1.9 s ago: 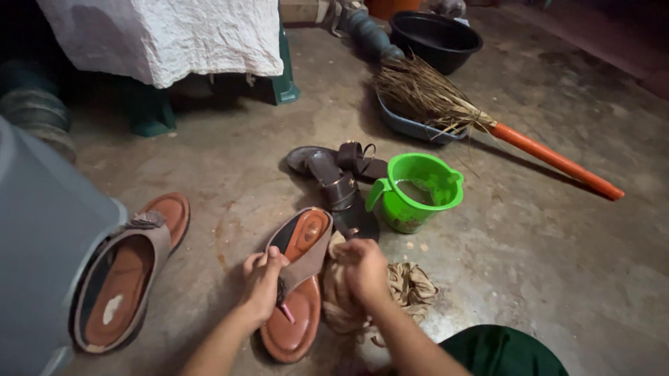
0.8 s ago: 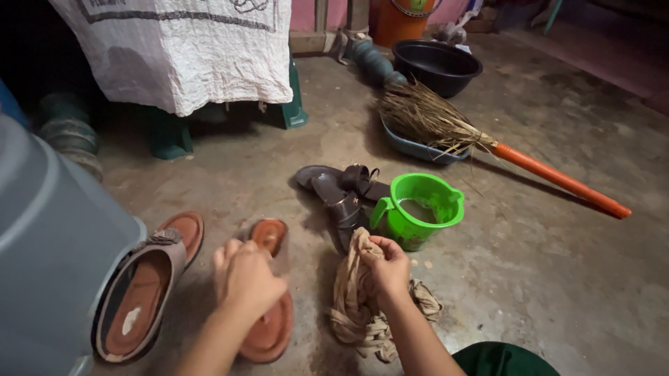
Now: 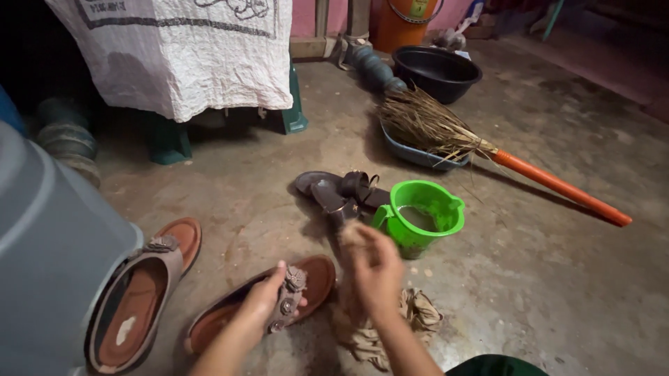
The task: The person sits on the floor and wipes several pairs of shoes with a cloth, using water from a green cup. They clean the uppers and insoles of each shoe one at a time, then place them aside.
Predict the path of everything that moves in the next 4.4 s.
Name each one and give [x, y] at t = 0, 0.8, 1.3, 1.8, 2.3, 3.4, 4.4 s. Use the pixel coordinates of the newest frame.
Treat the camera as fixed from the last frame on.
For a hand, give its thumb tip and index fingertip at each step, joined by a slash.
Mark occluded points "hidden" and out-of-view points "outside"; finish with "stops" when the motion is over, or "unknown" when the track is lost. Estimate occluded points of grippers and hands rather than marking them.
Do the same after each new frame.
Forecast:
brown sandal with taupe flower strap: [263, 303] [262, 303] [257, 309] [261, 304] [260, 303] [272, 287] [274, 292]
left hand: [280, 265]/[300, 286] [283, 283]/[288, 286] [279, 277]/[286, 287] [288, 264]/[295, 283] [289, 292]/[294, 293] [262, 260]/[285, 259] [286, 285]/[293, 263]
right hand: [355, 247]/[361, 229] [301, 305]/[282, 295] [313, 281]/[307, 268] [354, 263]/[346, 250] [346, 256]/[346, 243] [303, 308]/[296, 300] [344, 270]/[353, 245]

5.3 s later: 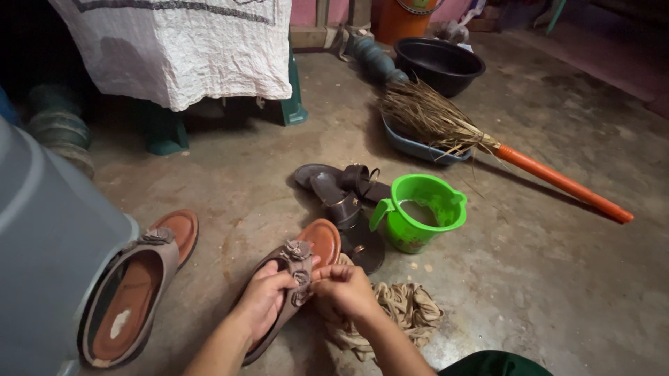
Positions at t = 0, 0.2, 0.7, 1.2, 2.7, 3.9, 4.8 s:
left hand: [293, 283]/[307, 252] [296, 281]/[308, 256] [300, 275]/[310, 255] [296, 264]/[309, 249] [290, 304]/[292, 275] [293, 293]/[295, 285] [297, 285]/[291, 290]
right hand: [314, 283]/[312, 283] [307, 282]/[313, 283] [311, 287]/[310, 282] [307, 287]/[311, 284] [321, 277]/[321, 267] [307, 287]/[314, 297] [307, 289]/[314, 301]

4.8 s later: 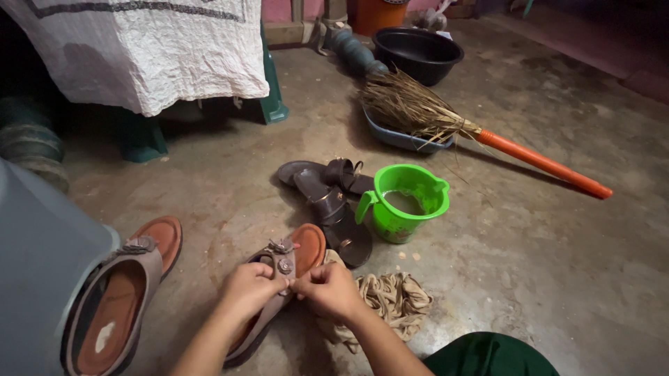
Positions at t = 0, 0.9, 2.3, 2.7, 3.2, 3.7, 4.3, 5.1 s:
right hand: [294, 285]/[302, 296] [295, 290]/[298, 281] [300, 284]/[303, 274] [329, 274]/[332, 264] [304, 293]/[309, 282] [306, 276]/[312, 276] [369, 248]/[368, 230] [302, 274]/[309, 268]

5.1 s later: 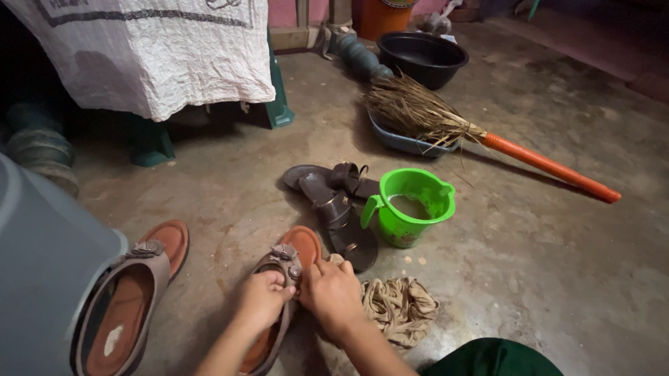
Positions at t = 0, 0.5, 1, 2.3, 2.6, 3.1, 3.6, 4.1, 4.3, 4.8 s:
brown sandal with taupe flower strap: [278, 298] [283, 300] [264, 282] [277, 287] [285, 282] [281, 284] [280, 283] [267, 279] [271, 280] [285, 279]
beige cloth: [385, 310] [385, 310] [345, 310] [323, 289] [336, 289] [360, 299] [362, 310] [343, 289] [337, 278] [344, 275]
left hand: [294, 289]/[290, 287] [289, 290]/[289, 288] [262, 267]/[267, 262] [287, 281]/[285, 262] [295, 280]/[292, 265] [289, 277]/[287, 263] [287, 275]/[281, 260] [254, 268]/[258, 261] [272, 267]/[259, 266] [301, 285]/[283, 265]
right hand: [303, 279]/[310, 273] [351, 244]/[355, 245] [315, 267]/[309, 253] [294, 259]/[289, 239] [326, 282]/[322, 274] [322, 307]/[323, 295] [316, 315]/[318, 314] [309, 306]/[295, 282] [307, 261]/[302, 240] [311, 274]/[302, 257]

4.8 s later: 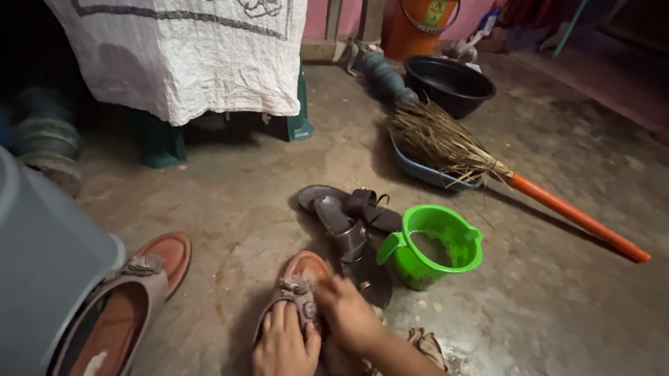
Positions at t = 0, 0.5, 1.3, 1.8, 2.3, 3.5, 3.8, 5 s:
brown sandal with taupe flower strap: [294, 315] [295, 318] [300, 329] [299, 325] [306, 333] [275, 336] [264, 332] [274, 297]
beige cloth: [385, 350] [377, 351] [371, 354] [385, 361] [376, 358] outside [402, 368] outside
left hand: [311, 325]/[293, 299] [316, 332]/[301, 304] [322, 326]/[294, 278] [317, 327]/[286, 278] [328, 347]/[311, 295] [249, 316]/[198, 328] [237, 301]/[241, 288] [251, 301]/[228, 299]
right hand: [324, 314]/[315, 294] [322, 287]/[315, 273] [304, 275]/[297, 253] [324, 325]/[316, 315] [338, 275]/[323, 253] [386, 322]/[369, 295] [332, 348]/[315, 329] [351, 359]/[348, 336]

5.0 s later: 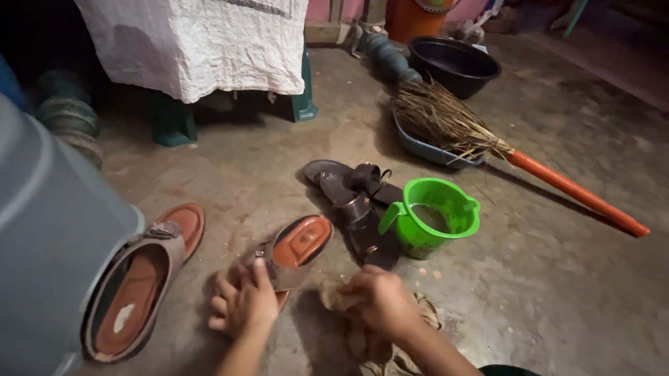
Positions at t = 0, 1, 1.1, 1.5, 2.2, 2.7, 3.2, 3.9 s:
brown sandal with taupe flower strap: [282, 263] [304, 284] [310, 282] [306, 268] [328, 263] [272, 258] [279, 224] [279, 224]
brown sandal with taupe flower strap: [142, 281] [142, 281] [142, 281] [142, 281] [142, 281] [142, 281] [142, 281] [184, 324]
beige cloth: [382, 336] [384, 326] [400, 321] [394, 305] [403, 287] [392, 287] [390, 283] [395, 312]
left hand: [261, 263]/[240, 263] [282, 292]/[264, 252] [304, 316]/[280, 254] [300, 272]/[278, 245] [310, 285]/[294, 272] [275, 275]/[270, 221] [196, 202]/[202, 175] [221, 318]/[206, 298]
right hand: [352, 311]/[349, 292] [292, 353]/[279, 342] [321, 334]/[307, 324] [393, 245]/[396, 227] [407, 215]/[408, 198] [409, 227]/[411, 217] [403, 217]/[408, 205] [384, 267]/[382, 249]

